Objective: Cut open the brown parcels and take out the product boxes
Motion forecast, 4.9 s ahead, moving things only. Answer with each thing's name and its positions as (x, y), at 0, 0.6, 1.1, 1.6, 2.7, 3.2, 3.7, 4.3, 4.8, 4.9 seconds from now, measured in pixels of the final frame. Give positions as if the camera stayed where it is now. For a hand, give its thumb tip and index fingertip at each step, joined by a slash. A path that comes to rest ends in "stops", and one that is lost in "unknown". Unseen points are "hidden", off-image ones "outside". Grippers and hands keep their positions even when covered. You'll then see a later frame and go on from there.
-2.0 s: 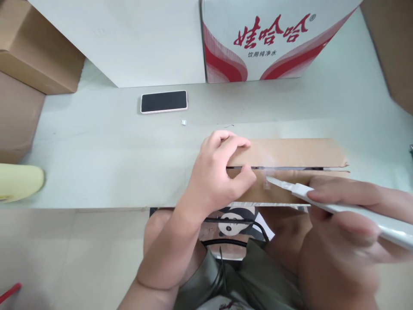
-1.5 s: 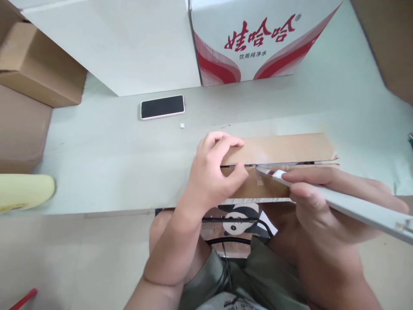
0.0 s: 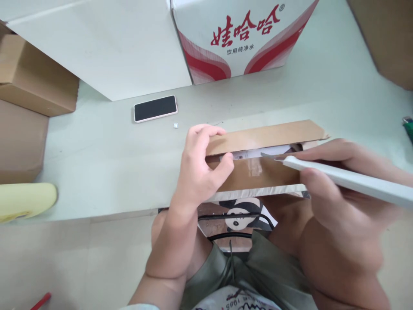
brown cardboard parcel: (266, 157) (251, 163) (260, 165) (254, 159) (267, 171) (270, 170) (261, 156) stops
white utility knife: (321, 158) (300, 129) (283, 148) stops
white Super Meal box with chocolate pictures: (252, 154) (252, 154) (252, 154) (252, 154) (264, 158) (292, 124) (342, 54) outside outside outside
left hand: (227, 154)/(225, 138) (195, 132)/(211, 146) (194, 152)/(221, 157) (183, 155)/(200, 148) (246, 184)/(248, 154) (252, 179)/(256, 108) unknown

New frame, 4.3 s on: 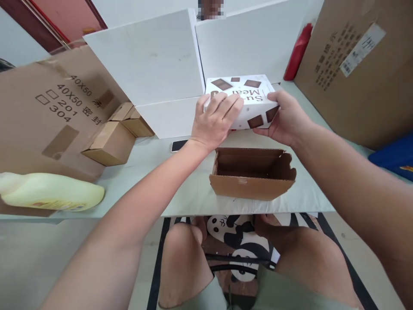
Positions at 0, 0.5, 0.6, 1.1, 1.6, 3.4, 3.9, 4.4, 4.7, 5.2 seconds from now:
brown cardboard parcel: (252, 174) (252, 174) (252, 174) (252, 174) (251, 167) hidden (314, 117) (289, 103) stops
white Super Meal box with chocolate pictures: (242, 102) (230, 96) (229, 96) (276, 88) (312, 134) (269, 108) (269, 108) hidden hidden hidden
left hand: (238, 121)/(243, 104) (211, 97)/(211, 102) (209, 93)/(214, 103) (206, 111)/(210, 107) (222, 156)/(221, 146) (201, 154)/(204, 152) (198, 155)/(200, 157) (196, 151)/(195, 153) (192, 156)/(192, 156) (147, 167)/(149, 169)
right hand: (263, 92)/(255, 95) (249, 88)/(247, 95) (247, 90)/(245, 98) (302, 103)/(292, 101) (311, 142)/(307, 149) unknown

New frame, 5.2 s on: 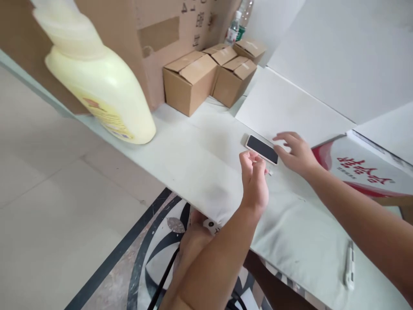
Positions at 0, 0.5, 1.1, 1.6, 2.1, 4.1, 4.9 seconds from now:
white utility knife: (350, 265) (350, 265) (350, 265) (344, 260) (397, 281) hidden outside
brown cardboard parcel: (190, 82) (194, 81) (240, 146) (287, 202) (313, 241) (333, 250) (339, 250)
left hand: (261, 159)/(258, 161) (201, 146)/(203, 149) (216, 145)/(214, 145) (294, 178)/(299, 175) (340, 226)/(344, 208) (356, 247)/(359, 239) (356, 247)/(359, 239)
right hand: (273, 148)/(270, 141) (176, 99)/(177, 79) (264, 183)/(265, 161) (339, 256)/(348, 251) (387, 279)/(390, 282) unknown

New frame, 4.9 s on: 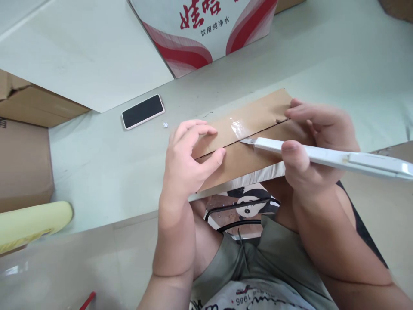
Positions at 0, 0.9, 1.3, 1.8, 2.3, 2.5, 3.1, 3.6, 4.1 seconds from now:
white utility knife: (329, 158) (354, 157) (375, 156) (406, 151) (395, 150) (395, 150) (398, 150) (396, 150) (387, 151)
brown cardboard parcel: (248, 140) (247, 139) (248, 141) (266, 139) (266, 135) stops
left hand: (217, 148)/(216, 137) (217, 148)/(215, 136) (208, 146)/(207, 133) (239, 163)/(251, 142) (252, 159)/(255, 130) (251, 158)/(253, 136) (250, 156)/(252, 132) (249, 154)/(254, 128) (246, 161)/(261, 152)
right hand: (280, 149)/(288, 115) (328, 138)/(300, 130) (383, 147)/(311, 143) outside/(347, 139) outside/(341, 139) outside/(341, 137) outside/(342, 138) outside/(340, 137) outside/(339, 139)

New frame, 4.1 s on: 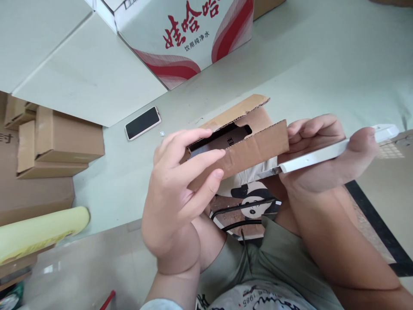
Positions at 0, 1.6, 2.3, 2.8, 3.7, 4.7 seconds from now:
white utility knife: (330, 152) (279, 103) (279, 103) hidden hidden hidden
brown cardboard parcel: (234, 141) (231, 150) (218, 148) (205, 189) (184, 212) (185, 204)
white and teal lint remover box: (226, 141) (226, 141) (226, 141) (226, 141) (246, 154) (244, 149)
left hand: (214, 167)/(227, 158) (167, 180)/(188, 194) (167, 163)/(169, 177) (177, 202)/(167, 218) (182, 208)/(166, 224) (183, 203)/(165, 219)
right hand: (374, 117)/(305, 140) (282, 117)/(272, 109) (282, 136)/(277, 124) (287, 260)/(252, 194) (255, 169)/(248, 149) (236, 177)/(226, 141)

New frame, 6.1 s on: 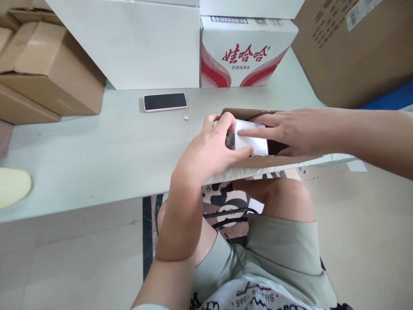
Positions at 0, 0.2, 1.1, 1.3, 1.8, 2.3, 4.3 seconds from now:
brown cardboard parcel: (268, 140) (269, 141) (275, 137) (276, 135) (284, 143) (288, 125) (272, 100)
white and teal lint remover box: (251, 139) (251, 140) (256, 136) (265, 130) (281, 99) (308, 49) (294, 89)
left hand: (246, 148)/(231, 138) (246, 148)/(231, 139) (247, 151)/(237, 127) (253, 151)/(236, 124) (257, 141)/(239, 106) (215, 76)/(224, 64) (250, 95)/(241, 108)
right hand: (266, 147)/(241, 132) (262, 153)/(245, 135) (270, 150)/(258, 133) (282, 148)/(279, 130) unknown

